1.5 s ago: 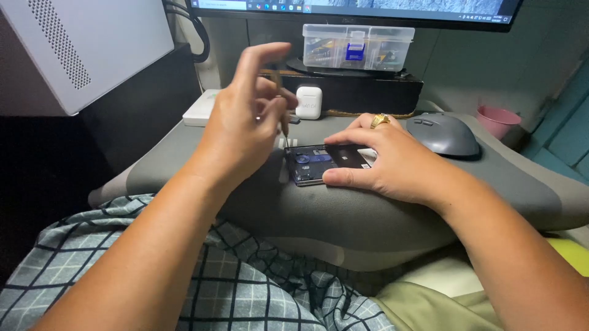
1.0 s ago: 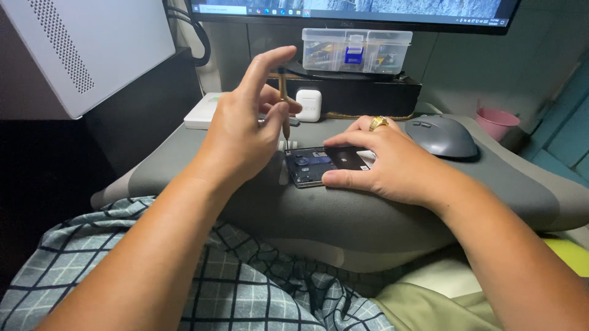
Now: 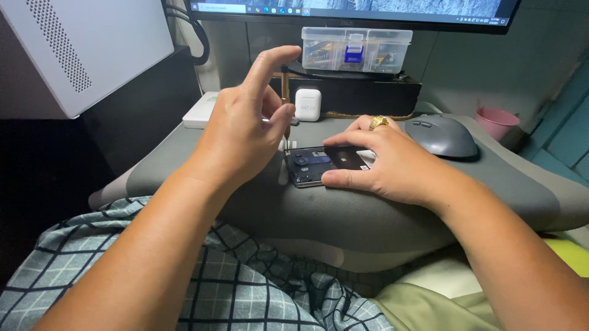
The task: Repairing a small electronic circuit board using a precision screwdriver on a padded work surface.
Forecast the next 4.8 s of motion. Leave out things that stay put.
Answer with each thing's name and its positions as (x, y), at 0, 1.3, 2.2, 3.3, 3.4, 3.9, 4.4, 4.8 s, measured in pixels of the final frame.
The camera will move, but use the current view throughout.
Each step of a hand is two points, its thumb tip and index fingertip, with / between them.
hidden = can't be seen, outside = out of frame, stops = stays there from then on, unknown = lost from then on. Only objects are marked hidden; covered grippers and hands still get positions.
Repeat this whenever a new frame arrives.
gold precision screwdriver: (286, 106) (264, 84) (277, 100) (295, 96) (296, 97) (294, 96) (272, 84) (255, 86)
left hand: (286, 112)/(299, 55) (273, 85)/(259, 81) (285, 104)/(271, 64) (296, 102)/(304, 49) (295, 103)/(307, 51) (296, 104)/(302, 48) (278, 95)/(269, 51) (260, 85)/(248, 85)

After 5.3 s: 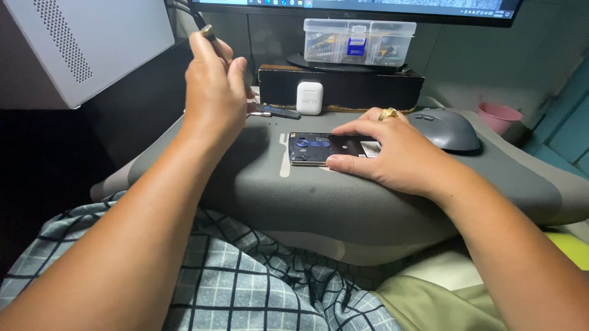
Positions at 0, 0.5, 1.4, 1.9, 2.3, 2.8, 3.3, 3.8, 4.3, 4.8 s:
gold precision screwdriver: (228, 66) (288, 93) (307, 96) (305, 94) (305, 92) (270, 75) (245, 78) (231, 65) (303, 91) (321, 90)
left hand: (239, 59)/(227, 58) (294, 95)/(282, 57) (305, 97)/(319, 46) (306, 98)/(314, 45) (302, 99)/(314, 44) (281, 86)/(273, 54) (252, 79)/(244, 79) (246, 66)/(236, 57) (312, 95)/(300, 53) (323, 102)/(334, 48)
right hand: (330, 164)/(332, 136) (329, 164)/(330, 136) (329, 164)/(331, 135) (330, 163)/(331, 136) (329, 164)/(332, 136) (329, 164)/(330, 136) (329, 164)/(330, 137) (330, 166)/(328, 138) (329, 167)/(325, 145) (329, 166)/(326, 148)

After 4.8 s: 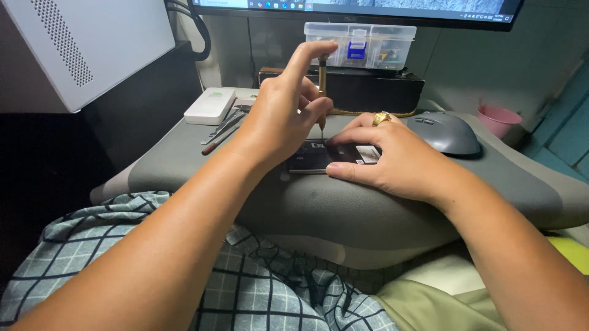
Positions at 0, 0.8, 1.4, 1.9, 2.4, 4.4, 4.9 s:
gold precision screwdriver: (322, 95) (322, 96) (323, 96) (314, 93) (240, 78) (226, 62) (225, 62)
left hand: (324, 106)/(336, 52) (324, 97)/(332, 49) (320, 103)/(332, 48) (319, 106)/(314, 42) (251, 83)/(237, 77) (235, 62)/(227, 58) (235, 64)/(227, 60)

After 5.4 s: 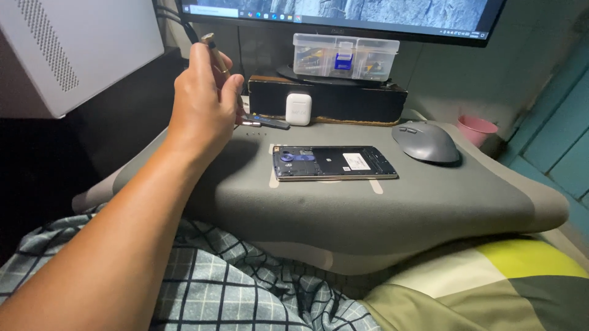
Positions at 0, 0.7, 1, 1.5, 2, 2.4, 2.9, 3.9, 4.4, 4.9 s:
gold precision screwdriver: (225, 74) (270, 108) (296, 109) (307, 114) (310, 114) (321, 118) (320, 118) (314, 114) (253, 96) (253, 97)
left hand: (236, 78)/(225, 71) (282, 112)/(263, 68) (306, 120)/(294, 72) (316, 126)/(310, 74) (316, 123)/(316, 73) (324, 121)/(335, 69) (321, 121)/(333, 70) (315, 132)/(316, 59) (263, 100)/(254, 90) (258, 100)/(251, 95)
right hand: (373, 0)/(357, 12) (330, 181)/(331, 151) (328, 181)/(324, 164) stops

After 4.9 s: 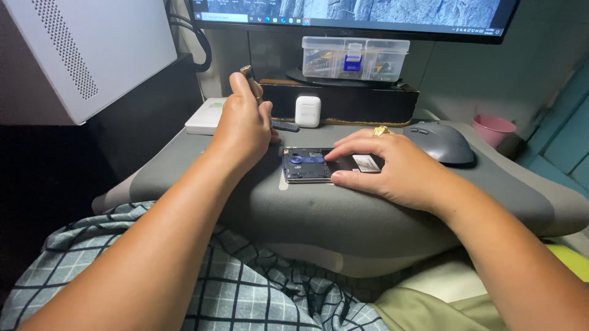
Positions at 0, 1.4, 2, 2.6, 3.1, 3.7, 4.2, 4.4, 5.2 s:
gold precision screwdriver: (260, 98) (270, 105) (275, 112) (283, 114) (293, 114) (292, 114) (289, 113) (267, 97) (245, 89)
left hand: (265, 102)/(258, 97) (278, 107)/(258, 65) (281, 116)/(272, 75) (287, 121)/(287, 76) (292, 117)/(305, 73) (296, 111)/(302, 71) (289, 125)/(296, 70) (272, 100)/(254, 56) (253, 83)/(236, 82)
right hand: (334, 179)/(326, 164) (335, 172)/(335, 159) stops

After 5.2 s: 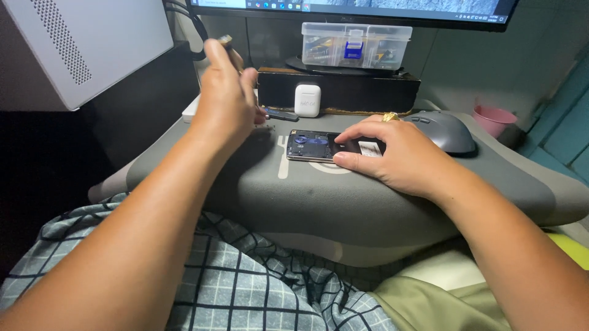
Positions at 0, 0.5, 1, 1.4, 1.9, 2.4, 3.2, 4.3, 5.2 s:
gold precision screwdriver: (243, 75) (300, 92) (317, 105) (329, 107) (331, 106) (331, 104) (274, 75) (221, 71) (228, 69)
opened black smartphone: (344, 148) (344, 149) (344, 149) (344, 150) (344, 148) (344, 148) (345, 148) (344, 148) (361, 161)
left hand: (251, 69)/(234, 67) (309, 93)/(291, 46) (328, 107)/(319, 58) (333, 112)/(341, 58) (332, 110)/(347, 53) (327, 116)/(345, 50) (287, 86)/(280, 52) (223, 60)/(218, 59) (231, 62)/(227, 59)
right hand: (337, 159)/(336, 146) (336, 160)/(336, 145) (336, 160)/(336, 144) (335, 161)/(335, 145) (335, 160)/(336, 146) (336, 158)/(335, 146) (337, 158)/(337, 146) (337, 159)/(337, 146) (348, 149)/(356, 132)

